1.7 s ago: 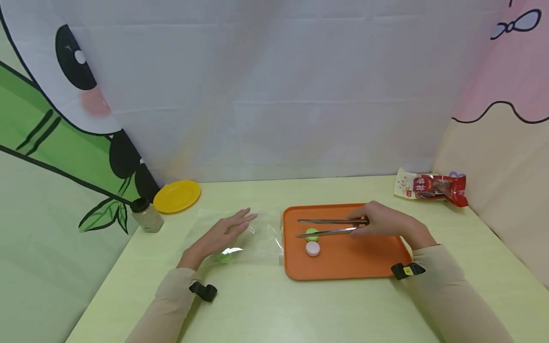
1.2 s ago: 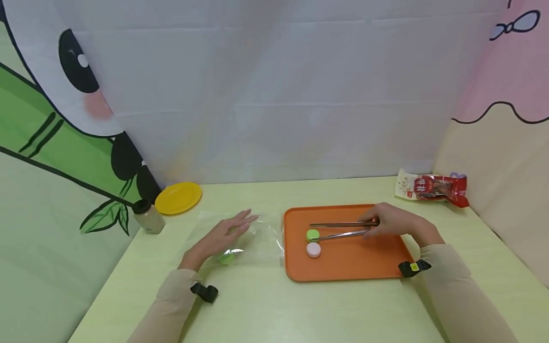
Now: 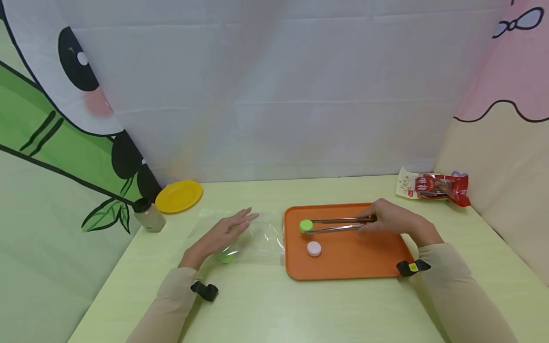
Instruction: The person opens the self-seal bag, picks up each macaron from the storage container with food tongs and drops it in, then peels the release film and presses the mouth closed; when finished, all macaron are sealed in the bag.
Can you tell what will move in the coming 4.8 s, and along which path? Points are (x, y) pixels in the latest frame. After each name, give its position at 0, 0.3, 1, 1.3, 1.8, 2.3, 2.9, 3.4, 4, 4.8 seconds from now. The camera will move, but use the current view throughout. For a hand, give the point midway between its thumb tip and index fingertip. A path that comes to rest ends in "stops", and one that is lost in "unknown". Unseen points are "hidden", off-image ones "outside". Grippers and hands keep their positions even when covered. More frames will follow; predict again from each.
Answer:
metal food tongs: (341, 225) (336, 222) (315, 223) (299, 227) (279, 236) (270, 238) (274, 238) (297, 227) (332, 223) (347, 241)
green macaron: (306, 226) (300, 221) (278, 222) (263, 228) (246, 239) (237, 244) stops
right hand: (348, 228) (341, 226) (317, 228) (305, 233) (286, 243) (282, 242) (281, 244) (303, 231) (336, 228) (353, 242)

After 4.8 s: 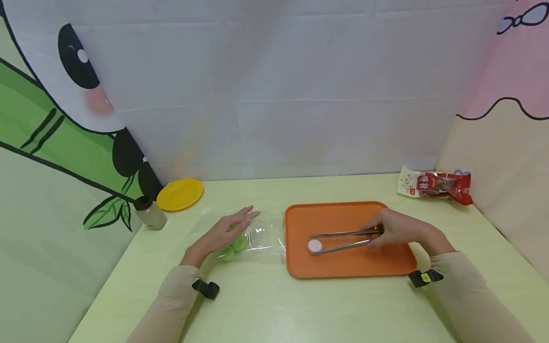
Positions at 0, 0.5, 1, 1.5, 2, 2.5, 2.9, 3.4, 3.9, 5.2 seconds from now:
metal food tongs: (347, 240) (348, 241) (348, 240) (344, 233) (319, 224) (289, 225) (275, 228) (268, 227) (269, 227) (362, 202)
pale pink macaron: (315, 246) (315, 246) (314, 245) (308, 234) (283, 222) (257, 227) (246, 230) hidden hidden hidden
right hand: (354, 241) (356, 242) (355, 241) (350, 234) (323, 230) (297, 233) (286, 233) (285, 228) (285, 231) (356, 211)

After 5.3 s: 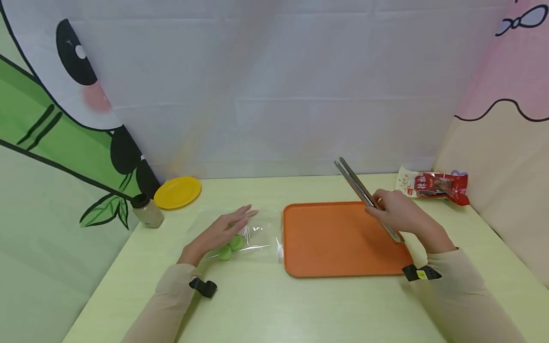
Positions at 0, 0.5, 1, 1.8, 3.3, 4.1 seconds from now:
metal food tongs: (368, 199) (412, 198) (419, 230) (416, 240) stops
right hand: (360, 210) (400, 210) (412, 237) (403, 240) (360, 198) (284, 240)

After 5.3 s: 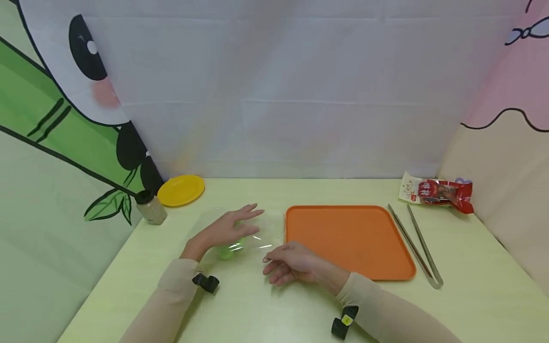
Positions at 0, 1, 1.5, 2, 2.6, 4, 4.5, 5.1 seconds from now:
clear self-seal bag: (245, 238) (248, 236) (248, 235) (256, 218) (262, 218) (276, 248) (276, 251) (275, 253)
left hand: (254, 219) (271, 208) (264, 204) (239, 185) (213, 181) (249, 206) (259, 214) (262, 220)
right hand: (257, 261) (256, 264) (259, 260) (282, 230) (297, 212) (293, 204) (257, 210) (255, 214)

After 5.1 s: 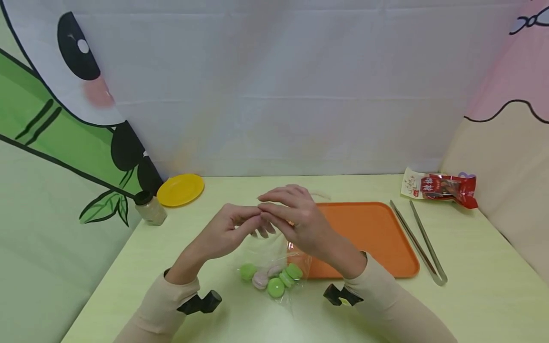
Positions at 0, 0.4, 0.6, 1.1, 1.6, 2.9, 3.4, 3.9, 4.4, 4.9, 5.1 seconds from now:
clear self-seal bag: (274, 253) (274, 253) (274, 254) (275, 254) (274, 256) (279, 244) (276, 244) (268, 243) stops
thin release film strip: hidden hidden hidden hidden (294, 202) (348, 188) (370, 186) (378, 196) (350, 227) stops
left hand: (261, 220) (259, 220) (260, 222) (263, 224) (264, 224) (241, 199) (237, 197) stops
right hand: (254, 214) (256, 213) (252, 215) (256, 218) (259, 214) (373, 144) (405, 136) (378, 149) (331, 192) (340, 182) (312, 183)

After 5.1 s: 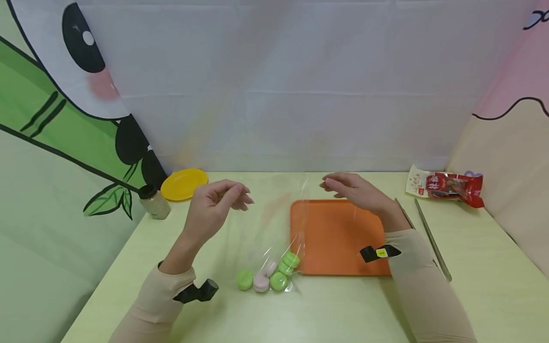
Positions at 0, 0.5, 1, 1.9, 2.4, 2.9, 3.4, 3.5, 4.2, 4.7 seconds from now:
clear self-seal bag: (269, 237) (264, 238) (260, 213) stops
left hand: (238, 191) (226, 188) (201, 179) (201, 190) (201, 186) (204, 182) (207, 185) (207, 184) (207, 183) (205, 180)
right hand: (317, 180) (296, 193) (295, 187) (298, 182) (298, 178) (295, 179) (293, 182) (293, 181) (301, 179) (297, 177)

